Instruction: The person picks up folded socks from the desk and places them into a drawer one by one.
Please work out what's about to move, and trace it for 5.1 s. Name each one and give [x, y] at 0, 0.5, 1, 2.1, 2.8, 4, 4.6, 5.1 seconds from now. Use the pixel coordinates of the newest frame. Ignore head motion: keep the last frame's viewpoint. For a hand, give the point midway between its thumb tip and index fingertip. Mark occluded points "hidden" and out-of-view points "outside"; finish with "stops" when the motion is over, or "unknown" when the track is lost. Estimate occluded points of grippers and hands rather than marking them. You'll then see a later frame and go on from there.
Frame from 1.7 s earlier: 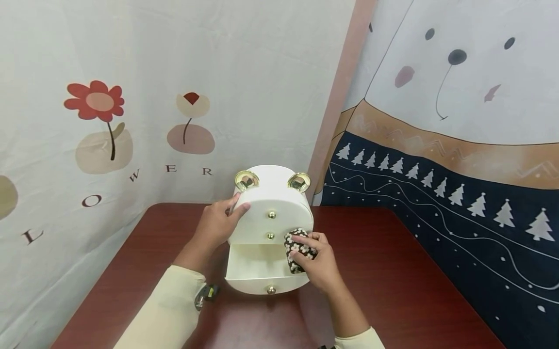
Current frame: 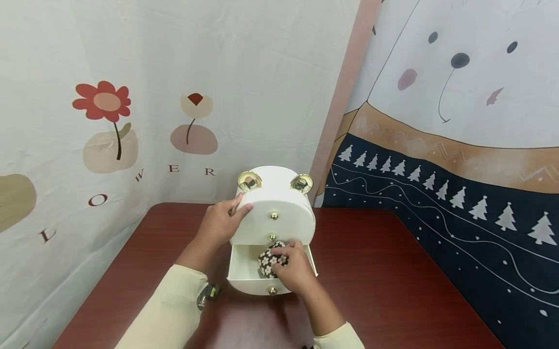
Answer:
white drawer with gold knob: [272, 275] [272, 275] [272, 275] [272, 276] [272, 277] [270, 265] [270, 258] [270, 257]
right hand: [263, 260] [264, 264] [264, 261] [259, 294] [262, 296] [260, 277] [259, 270] [259, 266]

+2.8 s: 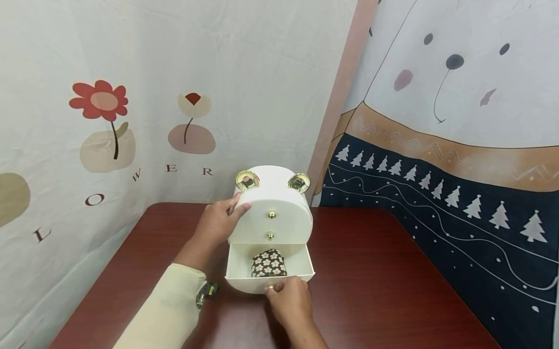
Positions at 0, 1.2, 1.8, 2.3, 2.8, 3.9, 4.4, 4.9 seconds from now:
white drawer with gold knob: [270, 275] [268, 264] [268, 257] [268, 255] stops
left hand: [234, 198] [235, 198] [234, 198] [234, 197] [234, 198] [234, 198] [235, 199] [241, 187]
right hand: [259, 295] [258, 276] [257, 268] [257, 265] [258, 264] [258, 260] stops

